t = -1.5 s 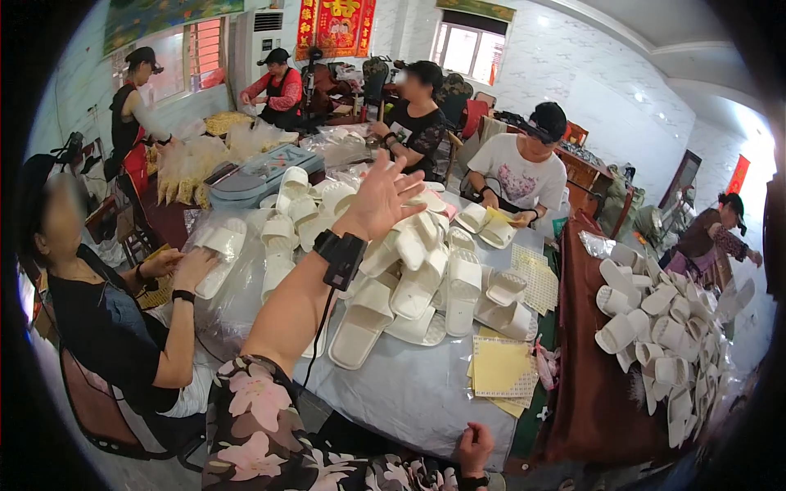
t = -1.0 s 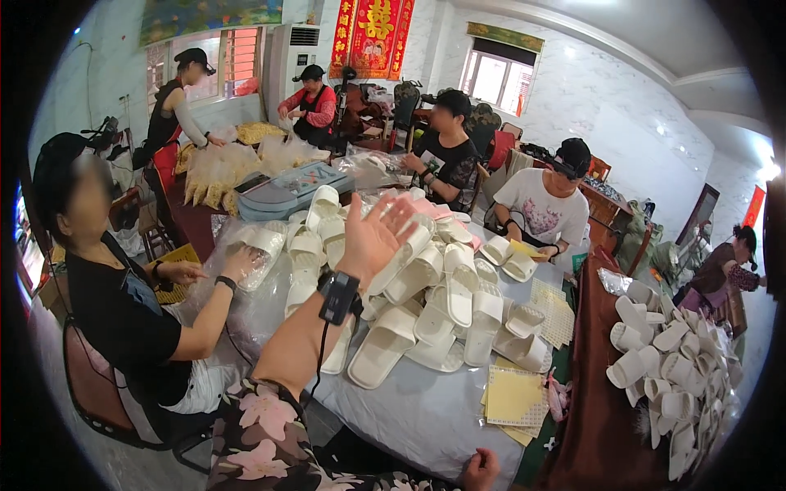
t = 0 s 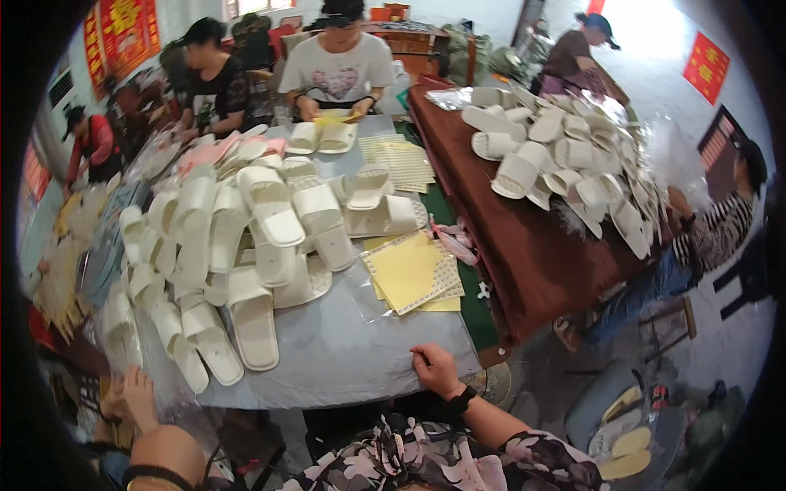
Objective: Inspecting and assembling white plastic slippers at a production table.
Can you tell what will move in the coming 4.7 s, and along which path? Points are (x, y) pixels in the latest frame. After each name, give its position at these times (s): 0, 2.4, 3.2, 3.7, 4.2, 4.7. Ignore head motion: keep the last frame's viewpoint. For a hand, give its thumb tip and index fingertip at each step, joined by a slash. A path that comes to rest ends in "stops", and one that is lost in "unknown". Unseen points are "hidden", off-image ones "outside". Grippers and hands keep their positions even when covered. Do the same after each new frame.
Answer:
white plastic slipper: hidden hidden (376, 299) (343, 310) (356, 309) (353, 299)
white plastic slipper: (301, 285) (301, 285) (301, 285) (301, 285) (301, 285) (313, 332)
left hand: outside/(342, 462) (371, 381)/(347, 335) (223, 336)/(234, 313) unknown
right hand: (417, 355)/(414, 349) (571, 212)/(550, 197) (409, 322)/(406, 297) (375, 271)/(350, 244) (372, 291)/(368, 286) (361, 302)/(359, 307)

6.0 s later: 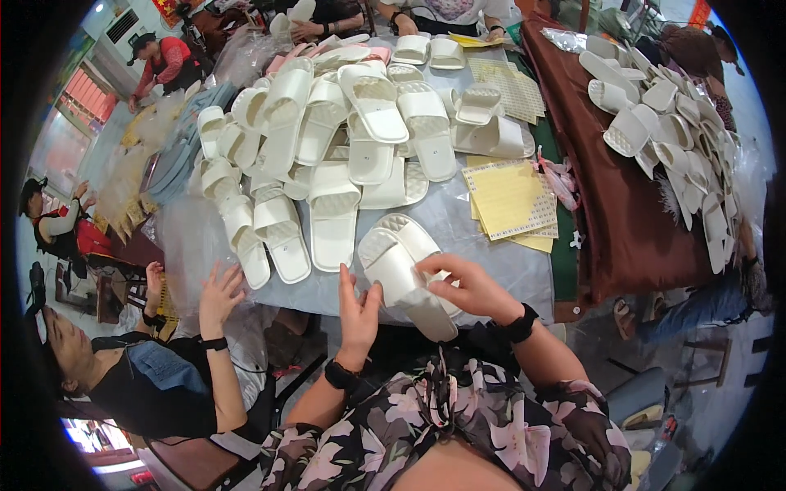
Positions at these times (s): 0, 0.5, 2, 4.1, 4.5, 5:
white plastic slipper: (403, 285) (379, 302) (396, 273) stops
white plastic slipper: (421, 254) (413, 268) (442, 255) (450, 259) stops
left hand: (381, 290)/(340, 267) (357, 296)/(334, 274) (398, 287)/(374, 256) (406, 288)/(383, 258) stops
right hand: (430, 292)/(419, 269) (431, 267)/(439, 237) (463, 253)/(470, 249) (537, 226)/(537, 222) stops

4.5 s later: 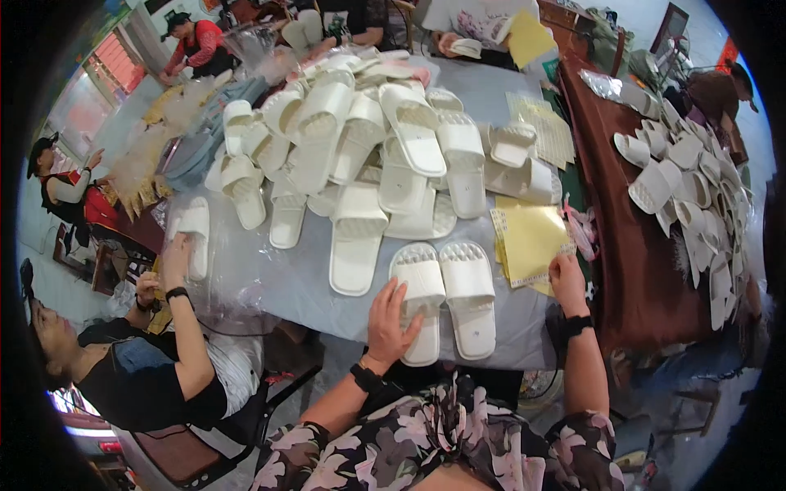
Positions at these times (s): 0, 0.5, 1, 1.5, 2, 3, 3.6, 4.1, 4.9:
white plastic slipper: (418, 302) (418, 308) (426, 303) (430, 304) (424, 305) (420, 306) (422, 297) (391, 283) (316, 132)
white plastic slipper: (468, 297) (468, 297) (468, 297) (468, 297) (468, 297) (469, 299) (469, 296) (449, 287) (385, 134)
left hand: (419, 317)/(403, 286) (419, 319)/(402, 288) (415, 318)/(399, 287) (413, 315)/(400, 286) (412, 315)/(400, 286) (412, 316)/(402, 286) (457, 336)/(453, 304) (448, 320)/(422, 296) (379, 165)/(362, 139)
right hand: (554, 267)/(554, 265) (553, 272)/(554, 267) (550, 267)/(552, 262) (559, 272)/(561, 268) (482, 336)/(483, 338) (480, 330)/(490, 321) (497, 318)/(498, 316) stops

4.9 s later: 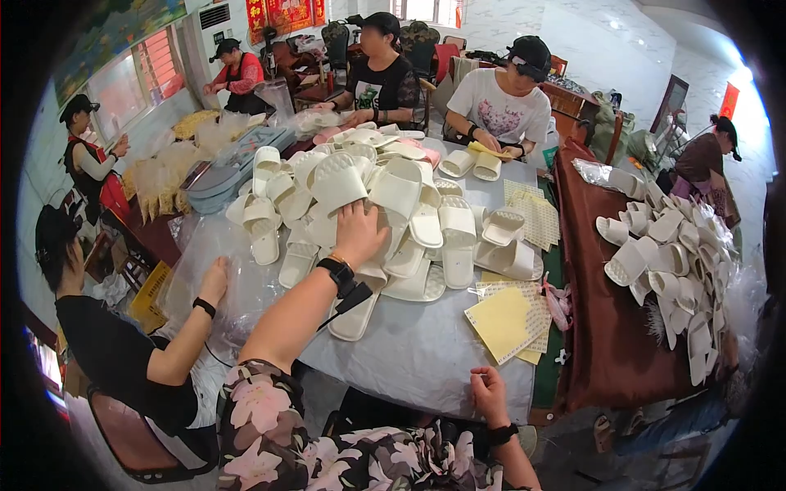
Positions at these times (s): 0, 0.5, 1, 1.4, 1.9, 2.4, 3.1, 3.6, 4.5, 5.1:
white plastic slipper: (340, 194) (339, 228) (331, 281) (330, 290) (330, 318) (314, 296) (324, 321) stops
white plastic slipper: (393, 206) (385, 226) (375, 272) (373, 286) (375, 301) (358, 274) (361, 294) stops
yellow sticker sheet: (505, 323) (505, 323) (518, 338) (510, 330) stops
pink plastic wrapper: (559, 308) (559, 308) (559, 308) (559, 308) (554, 306) (564, 301) (459, 357) (462, 354) (491, 367) (488, 370)
left hand: (385, 231)/(373, 207) (380, 268)/(374, 240) (365, 302)/(353, 273) (360, 313)/(347, 284) (364, 346)/(351, 310) (342, 320)/(333, 286) (429, 375)/(434, 364) (446, 383)/(447, 376) (474, 390)/(476, 381) (475, 397)/(477, 384)
right hand: (472, 376)/(472, 373) (472, 376)/(469, 375) (520, 367)/(534, 353) (502, 364)/(523, 348) (553, 332)/(557, 323) (551, 326)/(557, 328) (455, 384)/(450, 379) (455, 386)/(455, 388) (486, 388)/(479, 390) (484, 391)/(474, 396)

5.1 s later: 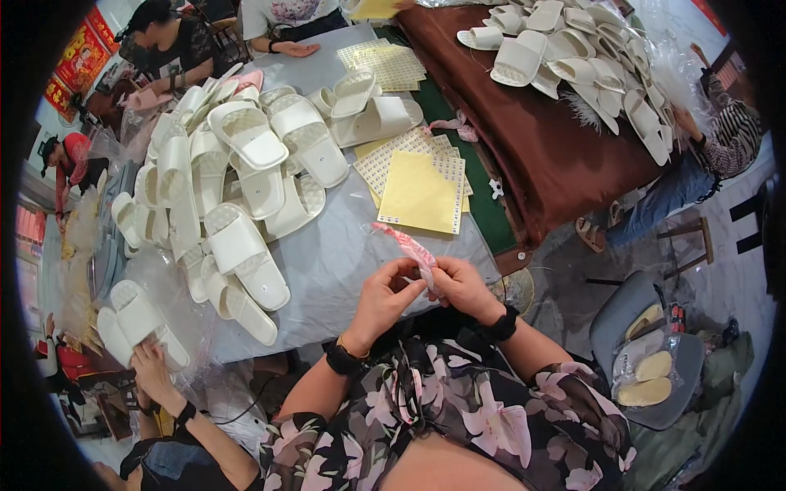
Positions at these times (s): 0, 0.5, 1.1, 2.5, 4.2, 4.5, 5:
pink plastic wrapper: (413, 250) (502, 294) (515, 300) hidden hidden hidden hidden
left hand: (423, 283)/(418, 267) (465, 392)/(483, 364) (555, 360)/(546, 342) (469, 311)/(465, 269) (471, 305)/(458, 259) (481, 299)/(465, 255) (480, 292)/(465, 249)
right hand: (430, 270)/(423, 281) (513, 309)/(510, 314) (515, 312)/(519, 312) (422, 111)/(427, 98) (506, 220)/(517, 215) (503, 223)/(513, 216) (517, 235)/(524, 236)

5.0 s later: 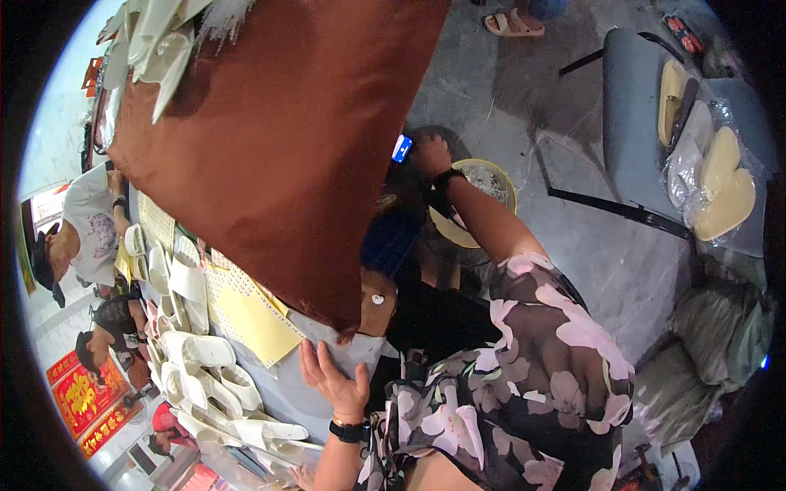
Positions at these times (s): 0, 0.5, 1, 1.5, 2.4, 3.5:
white plastic slipper: (187, 282) (187, 282) (187, 282) (187, 282) (187, 282) (186, 302)
yellow sticker sheet: (255, 319) (255, 319) (255, 319) (259, 308) (255, 266) (269, 214)
left hand: (361, 364)/(317, 344) (348, 351)/(315, 334) (325, 387)/(309, 380) (324, 386)/(306, 380) (320, 366)/(298, 362) (321, 364)/(299, 360)
right hand: (411, 152)/(421, 141) (438, 217)/(441, 205) (376, 297)/(368, 288) (298, 312)/(276, 306) (257, 303)/(234, 276) (192, 265)/(195, 258)

